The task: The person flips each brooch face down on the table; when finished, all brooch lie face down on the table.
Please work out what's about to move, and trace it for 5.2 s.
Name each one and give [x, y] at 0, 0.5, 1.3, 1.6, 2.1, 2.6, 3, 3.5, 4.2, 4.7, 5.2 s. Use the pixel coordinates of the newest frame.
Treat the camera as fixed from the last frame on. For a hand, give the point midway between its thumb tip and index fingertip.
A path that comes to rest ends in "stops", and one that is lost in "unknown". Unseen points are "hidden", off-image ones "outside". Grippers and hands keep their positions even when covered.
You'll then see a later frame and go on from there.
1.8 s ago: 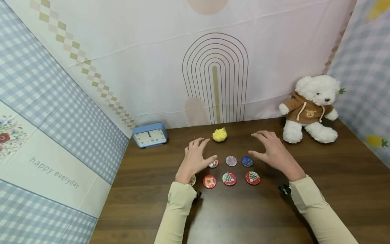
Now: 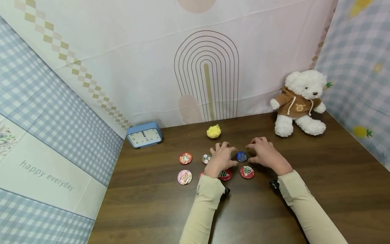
left hand: [239, 156] [242, 158] [242, 157] [242, 156] [241, 157] [240, 157] [240, 157] [239, 157] [240, 157] [241, 167] [244, 173]
right hand: [248, 154] [247, 156] [245, 157] [246, 157] [246, 156] [246, 157] [244, 156] [245, 155] [245, 160] [250, 170] [250, 173]

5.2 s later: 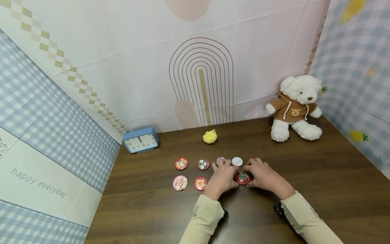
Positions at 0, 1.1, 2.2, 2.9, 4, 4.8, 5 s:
left hand: [240, 178] [241, 177] [240, 174] [240, 175] [227, 164] [221, 161] [220, 162]
right hand: [246, 178] [248, 175] [248, 175] [248, 176] [237, 165] [226, 163] [226, 164]

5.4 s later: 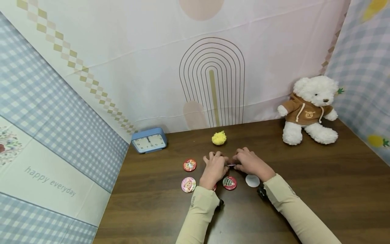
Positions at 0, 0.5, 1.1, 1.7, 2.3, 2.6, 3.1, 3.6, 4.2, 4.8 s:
left hand: [230, 165] [230, 165] [230, 163] [230, 163] [230, 163] [228, 160] [221, 163] [213, 167] [209, 169] [209, 166]
right hand: [235, 166] [235, 167] [237, 164] [238, 164] [238, 164] [237, 163] [224, 160] [217, 166] stops

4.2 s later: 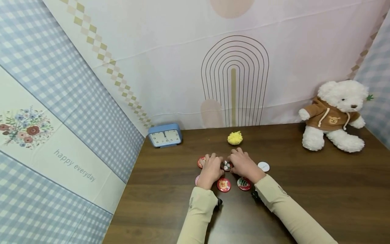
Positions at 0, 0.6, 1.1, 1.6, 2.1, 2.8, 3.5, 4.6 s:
left hand: [224, 168] [224, 165] [223, 163] [224, 163] [225, 163] [225, 164] [214, 159] [201, 163]
right hand: [230, 167] [230, 167] [231, 163] [233, 163] [231, 161] [231, 162] [220, 157] [207, 164]

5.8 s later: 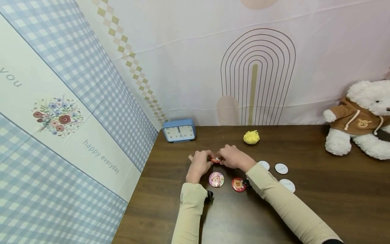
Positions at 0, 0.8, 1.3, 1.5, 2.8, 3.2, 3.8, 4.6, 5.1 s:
left hand: [214, 160] [215, 157] [215, 158] [215, 158] [216, 158] [214, 161] [212, 167] [213, 180] [213, 181]
right hand: [221, 162] [222, 155] [224, 155] [224, 155] [224, 159] [221, 160] [221, 174] [223, 181] [224, 182]

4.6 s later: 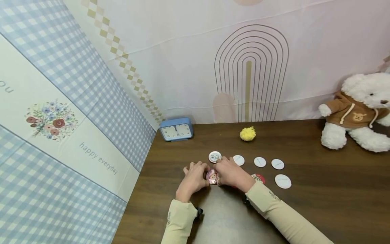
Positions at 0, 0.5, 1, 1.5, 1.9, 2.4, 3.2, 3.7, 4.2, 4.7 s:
left hand: [210, 178] [210, 179] [210, 181] [209, 179] [210, 175] [210, 177] [209, 173] [221, 172] [232, 176] [234, 181]
right hand: [220, 179] [220, 179] [219, 178] [218, 173] [220, 171] [220, 173] [221, 171] [231, 176] [239, 182] [240, 183]

